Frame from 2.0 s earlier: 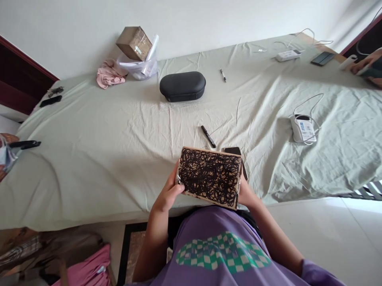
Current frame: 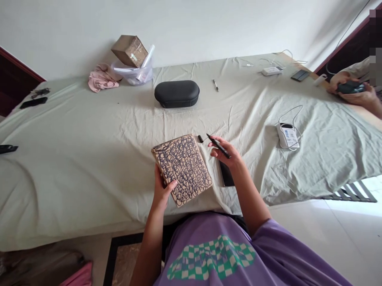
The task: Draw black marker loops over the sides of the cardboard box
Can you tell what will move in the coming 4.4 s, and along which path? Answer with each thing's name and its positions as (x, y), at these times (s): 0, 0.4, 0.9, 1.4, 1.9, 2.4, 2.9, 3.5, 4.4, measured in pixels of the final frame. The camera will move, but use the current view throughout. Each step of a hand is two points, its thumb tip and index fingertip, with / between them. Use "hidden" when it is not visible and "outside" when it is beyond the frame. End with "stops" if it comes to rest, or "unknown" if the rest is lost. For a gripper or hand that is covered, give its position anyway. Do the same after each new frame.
cardboard box with black loops: (182, 169) (188, 162) (187, 164) (189, 163) (197, 162) (193, 161) (192, 160) (181, 160) (189, 163)
black marker: (218, 146) (211, 149) (217, 150) (218, 163) (222, 169) (216, 149) (215, 149) (236, 157) (205, 147)
left hand: (176, 178)/(159, 161) (204, 176)/(175, 156) (184, 185)/(176, 168) (172, 173)/(177, 168) (189, 173)/(177, 150) (184, 172)/(175, 153) (184, 171)/(175, 153) (172, 172)/(174, 159) (180, 177)/(173, 159)
right hand: (215, 144)/(210, 139) (196, 162)/(203, 139) (208, 148)/(203, 144) (205, 171)/(208, 150) (210, 171)/(211, 161) (205, 138)/(202, 138) (203, 142)/(204, 146) (225, 156)/(227, 151) (208, 151)/(205, 148)

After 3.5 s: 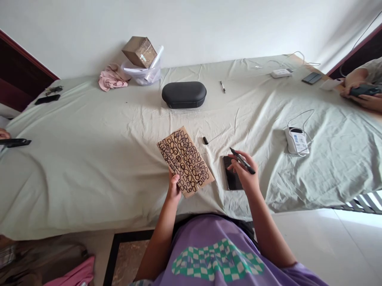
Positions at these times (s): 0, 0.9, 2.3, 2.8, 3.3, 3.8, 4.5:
cardboard box with black loops: (186, 161) (193, 165) hidden (195, 167) (197, 169) stops
black marker: (242, 161) (209, 148) (206, 138) (214, 137) (215, 140) (214, 146) (213, 153)
black marker cap: (205, 141) (205, 141) (202, 133) (213, 129) (215, 136) hidden hidden
left hand: (177, 173)/(178, 159) (185, 178)/(178, 159) unknown
right hand: (231, 159)/(233, 154) (212, 153)/(210, 150) (204, 139)/(206, 136) (213, 137)/(212, 135) (215, 137)/(212, 139) (214, 135)/(214, 147) (213, 139)/(212, 137)

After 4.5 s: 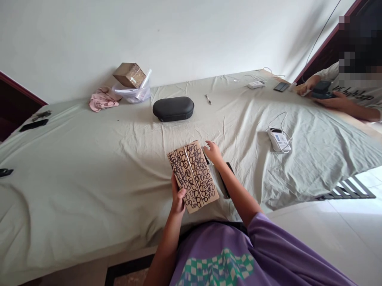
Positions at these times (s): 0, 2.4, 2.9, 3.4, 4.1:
cardboard box with black loops: (193, 176) (192, 172) (189, 161) (187, 152) (190, 156)
black marker: (207, 159) (207, 159) (207, 159) (205, 154) (210, 150)
right hand: (205, 146)/(204, 144) (271, 228)/(266, 234) (214, 160)/(212, 162) (203, 158)/(203, 157) (208, 152)/(209, 151)

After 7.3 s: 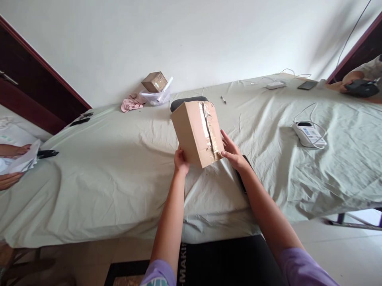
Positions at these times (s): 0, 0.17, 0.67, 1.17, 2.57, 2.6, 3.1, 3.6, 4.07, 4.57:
cardboard box with black loops: (199, 133) (200, 133) (205, 128) (201, 132) (197, 133) (197, 133) (198, 132) (204, 132) (208, 137) (211, 138)
left hand: (183, 148)/(186, 144) (184, 149)/(186, 144) (191, 144)/(194, 140) (184, 144)/(196, 144) (192, 156)/(189, 147) (193, 155)/(189, 148) (196, 151)/(186, 140) (197, 155)/(190, 137) (197, 157)/(196, 140) unknown
right hand: (220, 152)/(216, 130) (220, 153)/(211, 137) unknown

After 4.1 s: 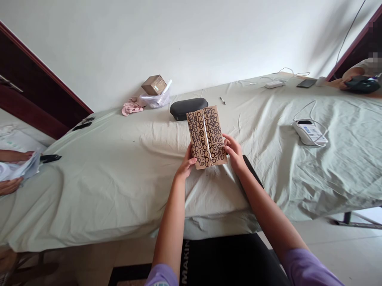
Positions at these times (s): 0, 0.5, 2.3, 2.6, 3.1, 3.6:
cardboard box with black loops: (207, 137) (210, 139) (203, 136) (203, 140) (197, 132) (195, 130)
right hand: (224, 145)/(219, 134) (218, 151)/(220, 129) (209, 155)/(213, 132) (215, 149)/(212, 134) (215, 146)/(216, 144) (220, 138)/(218, 139)

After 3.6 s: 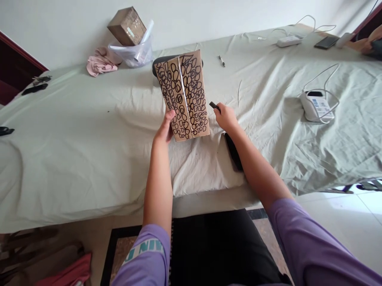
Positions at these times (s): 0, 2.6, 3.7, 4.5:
black marker: (218, 110) (233, 115) (231, 106) (226, 119)
black marker cap: (213, 105) hidden (210, 120) (210, 120)
right hand: (215, 110)/(212, 111) (215, 98)/(219, 103) (222, 114)/(226, 97) (230, 123)/(227, 121)

